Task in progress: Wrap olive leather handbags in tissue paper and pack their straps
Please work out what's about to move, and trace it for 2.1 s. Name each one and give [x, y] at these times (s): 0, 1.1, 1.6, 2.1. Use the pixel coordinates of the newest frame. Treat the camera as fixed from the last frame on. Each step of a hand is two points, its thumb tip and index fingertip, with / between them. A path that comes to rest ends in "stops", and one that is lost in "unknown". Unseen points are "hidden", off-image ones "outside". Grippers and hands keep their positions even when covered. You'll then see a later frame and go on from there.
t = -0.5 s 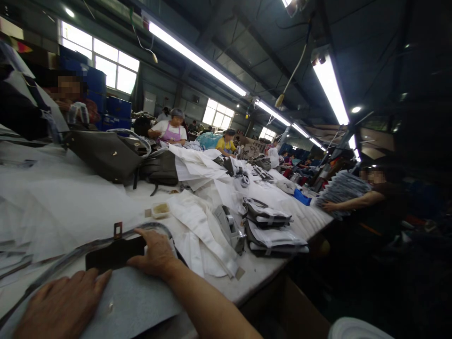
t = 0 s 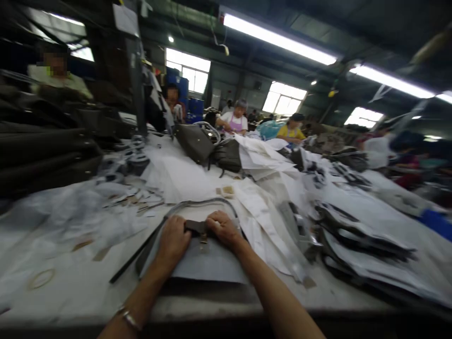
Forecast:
right hand: [204, 220]/[205, 229] [195, 239]/[207, 232] [198, 253]/[195, 254] [198, 256]/[195, 255]

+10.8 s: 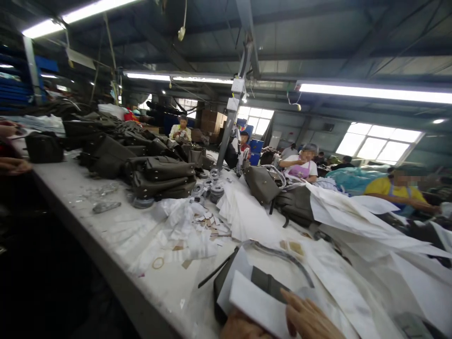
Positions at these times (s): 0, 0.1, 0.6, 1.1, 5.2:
olive leather handbag: [263, 290] [264, 290] [270, 308] [272, 300] [268, 297]
translucent tissue paper sheet: [244, 278] [241, 277] [259, 305] [265, 305] [263, 307]
white foam pad: [260, 305] [261, 302] [266, 278] [265, 310] [266, 310]
left hand: outside [279, 337]/[268, 338] outside/[284, 335] outside outside/[292, 337]
right hand: outside/[288, 333] outside/[275, 322] [297, 299]/[278, 278] outside/[267, 307] unknown

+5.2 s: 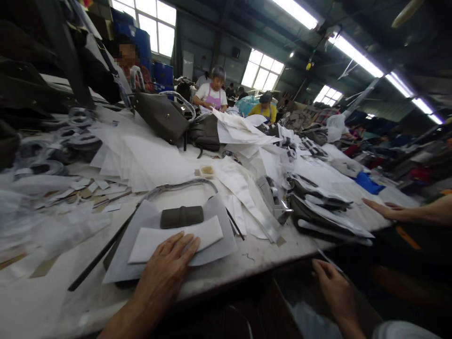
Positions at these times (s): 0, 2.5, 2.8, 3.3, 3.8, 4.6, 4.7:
translucent tissue paper sheet: [173, 240] [181, 236] [180, 238] [184, 240] [181, 242] [176, 238] [176, 239]
white foam pad: [177, 240] [180, 242] [181, 241] [184, 239] [185, 237] [176, 236] [175, 237]
clear plastic wrapping strip: hidden [251, 216] [261, 225] [256, 239] [229, 247] [218, 250] [218, 250]
left hand: [180, 258]/[200, 241] [186, 256]/[199, 243] [193, 259]/[201, 243] [198, 255]/[201, 242] stops
right hand: [314, 265]/[314, 268] [247, 206]/[249, 208] [250, 202]/[252, 205] [250, 220]/[249, 204] [221, 224]/[215, 196] [209, 230]/[202, 214] [209, 229]/[203, 213]

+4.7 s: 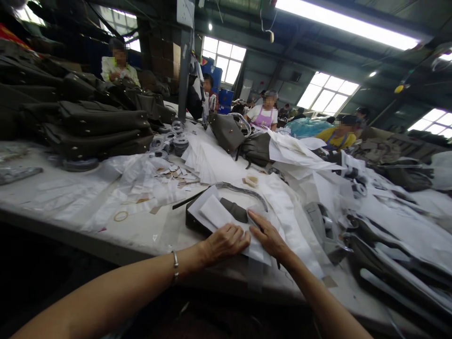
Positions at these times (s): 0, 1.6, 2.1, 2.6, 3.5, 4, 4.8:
olive leather handbag: [229, 217] hidden [228, 198] [231, 205] [237, 206] stops
translucent tissue paper sheet: [226, 222] hidden [224, 199] [230, 208] [236, 211] stops
white foam pad: [226, 220] hidden [218, 196] [230, 210] [237, 210] stops
clear plastic wrapping strip: [256, 249] [233, 205] [243, 202] [252, 216] [259, 222] [259, 220] [261, 215]
right hand: [252, 227]/[247, 212] [235, 204]/[232, 191] [246, 231]/[245, 245] [258, 265]/[249, 273] unknown

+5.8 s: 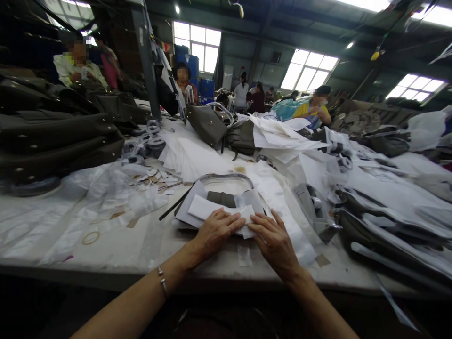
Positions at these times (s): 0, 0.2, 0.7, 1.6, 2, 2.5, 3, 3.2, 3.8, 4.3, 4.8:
clear plastic wrapping strip: [244, 221] [243, 221] [241, 220] [243, 219] [241, 216] [240, 208] [242, 206] [243, 207] [244, 207] [244, 217] [246, 219]
left hand: [233, 229]/[244, 221] [233, 230]/[245, 222] [233, 231]/[245, 225] [233, 230]/[246, 223] [234, 231]/[245, 223] [234, 231]/[246, 222] [234, 231]/[245, 222] [234, 231]/[246, 222] [235, 234]/[246, 227] [233, 236]/[248, 230] [232, 235]/[248, 230]
right hand: [255, 232]/[246, 223] [252, 229]/[244, 227] [260, 258]/[254, 254] [253, 255]/[247, 262] [242, 213]/[240, 216] [238, 197]/[233, 198] [239, 199]/[238, 200] [240, 198]/[239, 199] [242, 202]/[238, 201] [262, 278]/[250, 266] [251, 268]/[248, 272]

